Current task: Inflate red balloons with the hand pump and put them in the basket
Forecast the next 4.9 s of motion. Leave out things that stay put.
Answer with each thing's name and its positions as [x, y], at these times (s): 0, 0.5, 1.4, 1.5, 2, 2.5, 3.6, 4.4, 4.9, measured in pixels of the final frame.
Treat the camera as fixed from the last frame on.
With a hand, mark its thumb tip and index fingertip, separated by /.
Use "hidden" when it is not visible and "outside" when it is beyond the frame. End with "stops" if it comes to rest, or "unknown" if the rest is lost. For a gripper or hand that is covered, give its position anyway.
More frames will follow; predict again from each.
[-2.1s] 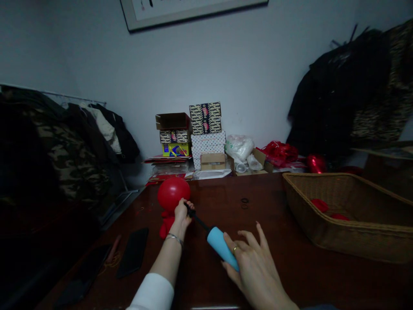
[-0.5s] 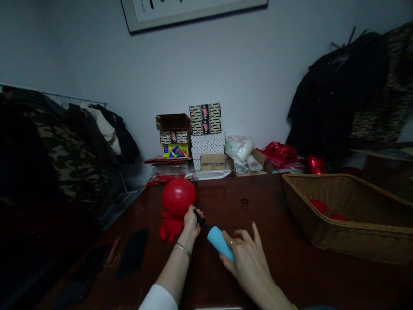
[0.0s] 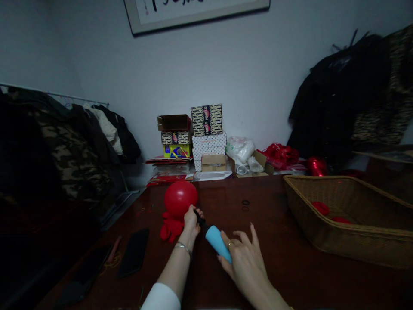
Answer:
red balloon: [181, 198] [186, 196] [182, 197] [182, 196] [194, 198] [176, 200] [180, 201] [193, 199] [178, 200]
light blue hand pump: [217, 241] [221, 244] [225, 248] [225, 248] [220, 239] [225, 249] [221, 247] [220, 240] [224, 247]
left hand: [194, 204]/[194, 209] [195, 203]/[195, 206] [194, 201]/[193, 204] [193, 201]/[192, 204] [204, 206]/[205, 211] [193, 203]/[192, 206] [195, 206]/[195, 209] [204, 206]/[205, 211] [194, 203]/[193, 205]
right hand: [221, 255]/[221, 233] [226, 257]/[224, 235] [231, 264]/[229, 238] [232, 263]/[229, 239] [223, 251]/[225, 230] [231, 265]/[228, 240] [226, 262]/[225, 237] [224, 250]/[225, 231] [230, 262]/[228, 238]

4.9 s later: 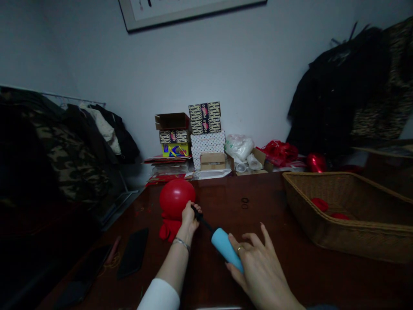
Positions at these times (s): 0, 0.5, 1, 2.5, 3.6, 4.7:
red balloon: [177, 199] [191, 199] [182, 198] [181, 198] [189, 200] [182, 199]
left hand: [194, 202]/[193, 205] [204, 207]/[204, 212] [197, 204]/[197, 208] [195, 204]/[195, 208] [202, 212]/[202, 216] [189, 209]/[190, 212]
right hand: [231, 262]/[229, 236] [225, 251]/[226, 231] [228, 257]/[226, 233] [231, 259]/[228, 238] [224, 254]/[223, 234] [234, 253]/[231, 232]

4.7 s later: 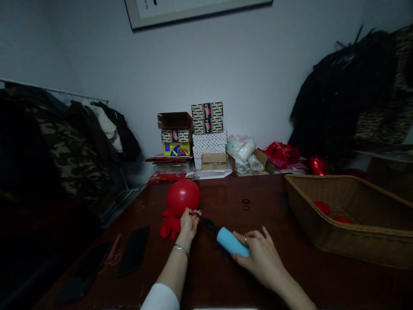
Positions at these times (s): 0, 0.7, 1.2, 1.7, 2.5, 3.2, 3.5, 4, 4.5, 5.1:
red balloon: [183, 198] [193, 201] [195, 204] [198, 205] [214, 201] [238, 217] [229, 220] [219, 218] [226, 222] [208, 227]
light blue hand pump: [230, 242] [266, 226] [268, 232] [268, 232] [270, 235] stops
left hand: [191, 208]/[191, 211] [200, 219]/[202, 227] [200, 223]/[200, 232] [201, 225]/[202, 236] [217, 223]/[218, 236] [215, 234]/[211, 240] [211, 232]/[218, 222] [206, 228]/[213, 216] [212, 231]/[216, 221] [212, 234]/[220, 226]
right hand: [236, 253]/[233, 232] [264, 225]/[271, 218] [265, 229]/[268, 221] [263, 227]/[268, 216] [225, 236]/[227, 213] [222, 238]/[220, 217] [221, 238]/[220, 214] [223, 234]/[226, 213] [216, 240]/[226, 216] [215, 244]/[221, 213]

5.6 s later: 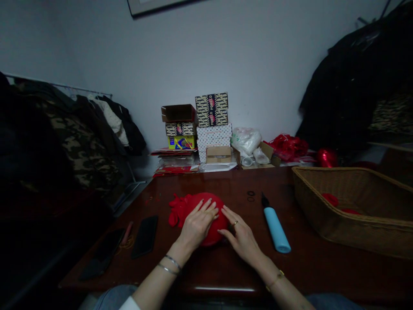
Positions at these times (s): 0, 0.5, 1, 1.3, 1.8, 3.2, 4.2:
yellow rubber band: [230, 228] [230, 228] [230, 228] [230, 228] [229, 227] [217, 218] [216, 218]
left hand: [213, 219]/[219, 211] [208, 218]/[214, 213] [208, 220]/[214, 214] [207, 221]/[213, 215] [209, 221]/[216, 215] [211, 220]/[217, 215] [216, 225]/[223, 221]
right hand: [223, 230]/[222, 210] [241, 214]/[239, 207] [238, 224]/[235, 220] [234, 223]/[231, 221] [233, 222]/[233, 222] [221, 217]/[220, 222] [221, 216]/[220, 206]

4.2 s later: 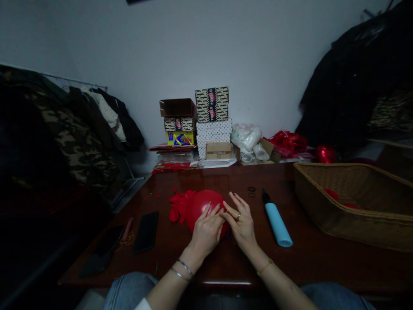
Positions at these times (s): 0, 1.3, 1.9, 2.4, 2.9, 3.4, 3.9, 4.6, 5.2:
red balloon: [208, 216] [214, 220] [218, 219] [220, 218] [224, 217] [232, 213] [233, 214] [234, 213] [222, 216]
yellow rubber band: [221, 214] hidden hidden hidden hidden hidden hidden [215, 217] [206, 212]
left hand: [220, 221]/[227, 217] [219, 222]/[222, 204] [213, 219]/[221, 215] [217, 222]/[222, 218] [213, 220]/[219, 215] [218, 223]/[222, 216] [215, 222]/[219, 217] [212, 217]/[216, 214] [197, 211]/[196, 215]
right hand: [226, 212]/[224, 202] [217, 218]/[210, 215] [218, 221]/[210, 222] [217, 219]/[213, 220] [219, 217]/[216, 220] [223, 217]/[216, 218] [218, 219]/[215, 219] [222, 218]/[215, 215] [220, 219]/[211, 216]

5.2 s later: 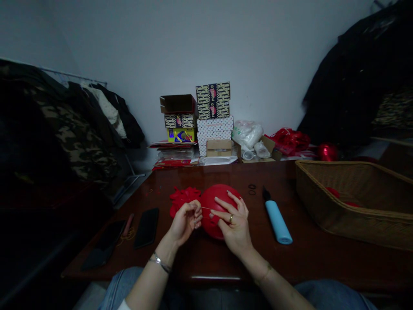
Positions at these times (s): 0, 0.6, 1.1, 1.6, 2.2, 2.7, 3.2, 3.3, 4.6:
red balloon: [221, 212] [214, 223] [212, 225] [213, 225] [212, 228] [212, 228] [216, 228] stops
left hand: [197, 207]/[195, 211] [201, 200]/[197, 210] [198, 200]/[198, 209] [199, 202]/[203, 202] [213, 221]/[212, 204] [211, 219]/[215, 215] [210, 218]/[215, 219] [211, 220]/[216, 221] [210, 220]/[215, 217]
right hand: [219, 215]/[211, 212] [218, 213]/[212, 208] [215, 217]/[209, 213] [214, 219]/[207, 215] [213, 213]/[211, 224] [219, 215]/[211, 217] [222, 214]/[215, 198] [221, 215]/[213, 201] [222, 212]/[219, 201]

